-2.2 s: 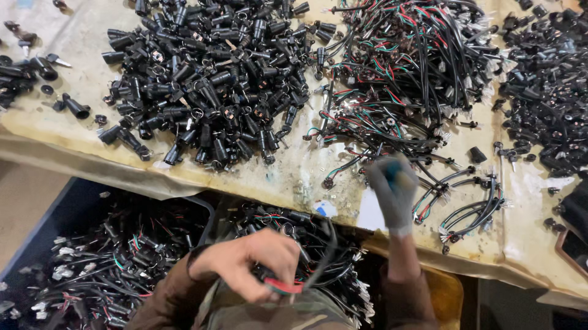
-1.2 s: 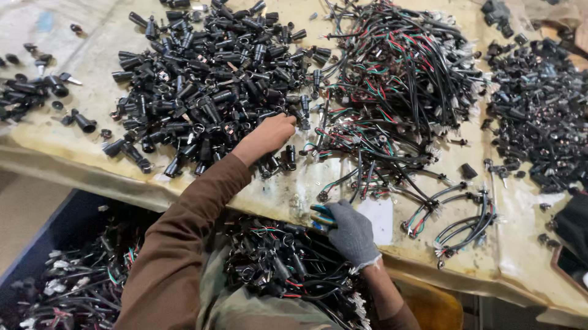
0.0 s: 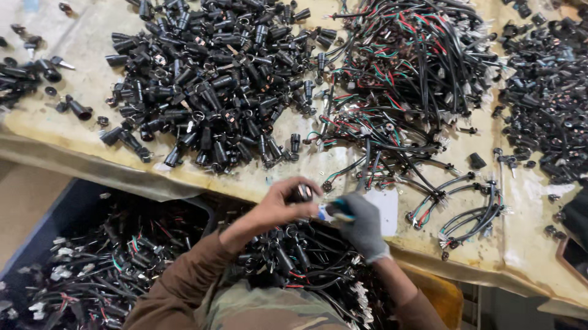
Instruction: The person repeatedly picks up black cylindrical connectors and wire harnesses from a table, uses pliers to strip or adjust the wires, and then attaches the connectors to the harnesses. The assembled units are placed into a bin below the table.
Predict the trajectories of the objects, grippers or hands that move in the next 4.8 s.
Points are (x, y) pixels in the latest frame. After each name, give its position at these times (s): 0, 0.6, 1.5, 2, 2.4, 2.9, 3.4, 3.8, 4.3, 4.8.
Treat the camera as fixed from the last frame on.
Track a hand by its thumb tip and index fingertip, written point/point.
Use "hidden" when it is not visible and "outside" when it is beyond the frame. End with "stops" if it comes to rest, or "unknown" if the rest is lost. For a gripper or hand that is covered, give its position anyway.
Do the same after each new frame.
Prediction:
blue-handled needle-nose pliers: (338, 210) (342, 240) (407, 268) (334, 183) (318, 182) (316, 181) (363, 176) (333, 252) (384, 256) (391, 213)
black cylindrical connector: (301, 193) (313, 235) (325, 280) (290, 259) (273, 263) (273, 263) hidden hidden hidden hidden
short black wire harness: (360, 179) (319, 194) (342, 230) (317, 274) (311, 270) hidden hidden hidden hidden hidden
black cylindrical connector: (295, 145) (295, 145) (295, 145) (295, 145) (288, 141) (293, 197) (292, 214) (307, 247) (319, 273) (299, 266)
short black wire harness: (346, 169) (346, 169) (346, 169) (349, 161) (351, 161) (349, 163) (338, 189) (302, 189) (311, 213) (319, 235)
left hand: (315, 209)/(318, 193) (320, 252)/(313, 234) (335, 296)/(337, 277) (276, 291)/(305, 273) (304, 140)/(297, 122) (310, 200)/(301, 182) (309, 228)/(306, 215) (315, 267)/(315, 250) (322, 285)/(317, 271) (303, 283)/(311, 266)
right hand: (330, 215)/(337, 206) (327, 219)/(333, 217) (403, 272)/(385, 282) (325, 191)/(328, 173) (318, 184)/(323, 174) (316, 188)/(316, 173) (351, 173)/(349, 171) (320, 262)/(319, 244) (392, 269)/(372, 262) (376, 202)/(360, 218)

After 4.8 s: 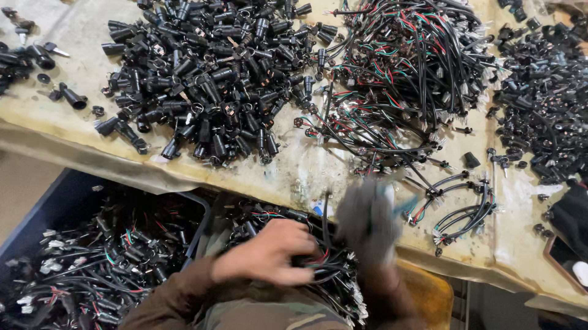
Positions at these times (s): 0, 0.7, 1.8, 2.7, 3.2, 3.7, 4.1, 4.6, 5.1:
blue-handled needle-nose pliers: (397, 209) (400, 171) (323, 189) (345, 244) (388, 256) (375, 258) (298, 131) (315, 189) (316, 190)
black cylindrical connector: (303, 259) (283, 261) (283, 261) hidden hidden hidden hidden hidden hidden
short black wire harness: (325, 229) (313, 272) hidden hidden hidden hidden hidden hidden hidden
black cylindrical connector: (273, 145) (273, 145) (295, 189) (311, 233) (313, 243) (321, 265) (302, 263) (288, 270) hidden
short black wire harness: hidden hidden (364, 176) (334, 187) (323, 199) (345, 205) (327, 270) (318, 284) hidden
black cylindrical connector: hidden hidden (262, 142) (262, 142) (262, 142) (262, 142) (262, 142) (265, 142) (289, 188)
left hand: (306, 276)/(314, 260) (282, 153)/(265, 140) (291, 169)/(310, 168) (322, 257)/(324, 240) (323, 250)/(318, 238) (334, 279)/(329, 262) (287, 288)/(305, 277) (275, 152)/(266, 144) (289, 176)/(298, 184)
right hand: (383, 198)/(365, 213) (401, 158)/(384, 159) (321, 193)/(325, 183) (330, 249)/(333, 234) (340, 244)/(358, 240) (361, 273)/(351, 269) (299, 129)/(302, 127) (313, 199)/(318, 183) (318, 192)/(321, 182)

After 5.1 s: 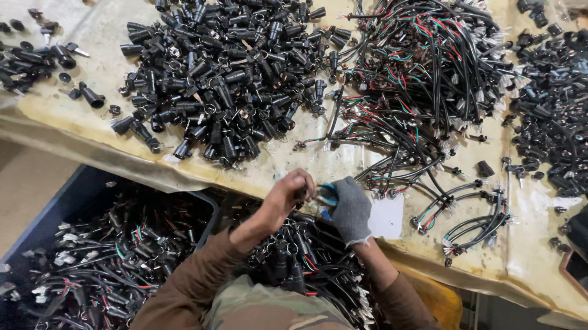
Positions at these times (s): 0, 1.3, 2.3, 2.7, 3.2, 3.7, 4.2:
blue-handled needle-nose pliers: (326, 194) (408, 271) (341, 194) (388, 189) (365, 197) (345, 203) (344, 203)
black cylindrical connector: (300, 192) (330, 276) (297, 266) stops
short black wire harness: (369, 171) (359, 220) (328, 287) hidden hidden hidden hidden
black cylindrical connector: hidden hidden hidden hidden hidden (286, 133) (299, 131)
left hand: (300, 180)/(308, 188) (343, 288)/(334, 274) (235, 187)/(340, 149) (235, 189)/(371, 188) (295, 235)/(369, 204) (294, 155)/(294, 138) (296, 125)/(303, 118)
right hand: (328, 196)/(332, 187) (395, 276)/(378, 275) (343, 196)/(343, 186) (380, 181)/(390, 178) (350, 207)/(354, 191) (346, 210)/(350, 193) (339, 209)/(349, 200)

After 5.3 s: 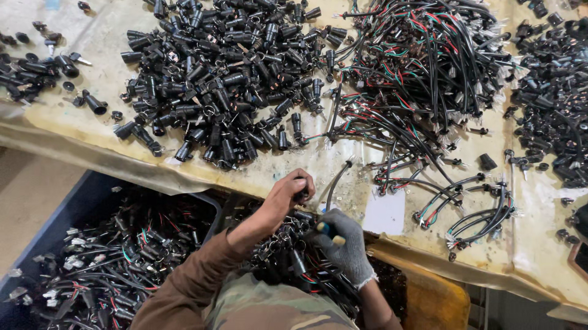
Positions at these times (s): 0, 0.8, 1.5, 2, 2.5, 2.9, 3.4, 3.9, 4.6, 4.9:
blue-handled needle-nose pliers: (329, 233) (356, 229) (426, 246) (407, 170) (322, 190) (329, 199) (392, 234) (347, 226) (403, 261) (391, 227)
black cylindrical connector: (300, 192) (315, 227) (315, 247) (294, 266) (294, 266) (294, 266) hidden hidden hidden hidden
short black wire harness: (334, 186) (325, 190) (346, 232) (325, 274) hidden hidden hidden hidden hidden hidden
black cylindrical connector: (297, 126) (297, 126) (297, 126) (297, 126) (302, 140) (305, 186) (314, 200) (315, 225) (328, 262) (313, 261)
short black wire harness: hidden hidden hidden hidden (377, 163) (377, 163) (369, 173) (310, 190) (327, 210) (340, 233)
left hand: (305, 181)/(313, 186) (323, 240)/(321, 224) (314, 260)/(324, 250) (305, 182)/(309, 174) (303, 154)/(302, 131) (318, 209)/(316, 185) (320, 215)/(324, 203) (321, 243)/(318, 225) (336, 278)/(333, 261) (315, 271)/(323, 259)
right hand: (319, 232)/(321, 223) (328, 224)/(341, 221) (394, 223)/(389, 225) (388, 160)/(391, 158) (323, 205)/(323, 181) (331, 198)/(336, 189) (356, 220)/(372, 214) (324, 216)/(334, 210) (400, 264)/(376, 268) (438, 211)/(417, 216)

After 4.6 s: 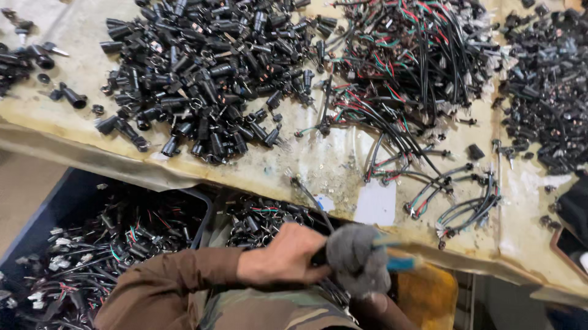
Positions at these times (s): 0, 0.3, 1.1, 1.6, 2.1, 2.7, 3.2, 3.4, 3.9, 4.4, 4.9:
blue-handled needle-nose pliers: (393, 254) (381, 219) (372, 221) (362, 225) (357, 228) (370, 228) (411, 205) (374, 189) (435, 147) (367, 166) (323, 164)
black cylindrical connector: (319, 258) (302, 259) hidden hidden hidden hidden (267, 201) (271, 209) (294, 275) (287, 257) (287, 257)
short black wire harness: (316, 204) (329, 228) (336, 192) (329, 195) (329, 194) (334, 191) (308, 190) (309, 193) (312, 236) (315, 281) hidden
black cylindrical connector: (272, 137) (272, 137) (272, 137) (272, 137) (272, 137) (272, 137) (272, 137) (272, 137) (272, 137) (271, 140) (275, 176)
short black wire harness: hidden hidden hidden hidden hidden hidden hidden hidden (382, 140) (350, 149) (364, 148)
left hand: (328, 272)/(324, 254) (306, 267)/(314, 254) (319, 240)/(343, 203) (332, 234)/(327, 215) (332, 228)/(330, 220) (331, 230)/(328, 222) (281, 203)/(273, 185) (285, 213)/(281, 207) (299, 291)/(305, 284) (271, 154)/(265, 140) (287, 190)/(277, 172)
right hand: (390, 257)/(366, 261) (426, 202)/(406, 208) (409, 206)/(391, 206) (391, 200)/(379, 207) (386, 201)/(374, 208) (409, 220)/(392, 212) (394, 194)/(391, 192) (366, 184)/(367, 178) (412, 144)/(414, 146) (356, 165)/(360, 157) (324, 170)/(324, 160)

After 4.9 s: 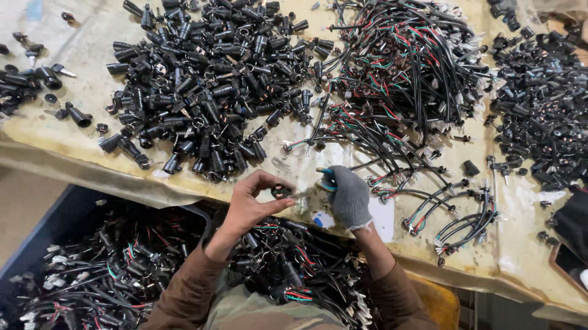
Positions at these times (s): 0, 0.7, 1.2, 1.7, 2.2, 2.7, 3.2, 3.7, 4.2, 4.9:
blue-handled needle-nose pliers: (326, 179) (327, 183) (349, 174) (335, 244) (338, 240) (393, 275) (297, 126) (299, 182) (329, 176) (438, 264)
black cylindrical connector: (280, 191) (293, 202) (302, 217) (308, 247) (309, 239) (319, 283) (292, 271) (284, 267) (284, 267) hidden
short black wire harness: (366, 164) (361, 161) (345, 187) (303, 196) (315, 203) (331, 231) (326, 278) (316, 291) hidden hidden
black cylindrical connector: hidden hidden hidden (259, 148) (259, 148) (259, 148) (259, 148) (260, 147) (295, 188) (306, 222)
short black wire harness: (311, 140) (311, 140) (311, 140) (311, 140) (311, 140) (311, 140) (299, 139) (337, 150) (338, 154) (398, 194)
left hand: (292, 204)/(283, 187) (297, 199)/(304, 202) (311, 230)/(319, 219) (313, 261)/(308, 241) (313, 254)/(308, 240) (333, 296)/(325, 281) (276, 301)/(307, 286) (266, 153)/(271, 144) (298, 188)/(310, 174) (311, 234)/(316, 220)
right hand: (327, 185)/(327, 175) (332, 194)/(324, 177) (341, 173)/(351, 167) (312, 248)/(318, 232) (316, 228)/(325, 223) (382, 281)/(363, 283) (287, 127)/(291, 119) (302, 191)/(302, 170) (315, 179)/(322, 168) (391, 223)/(396, 225)

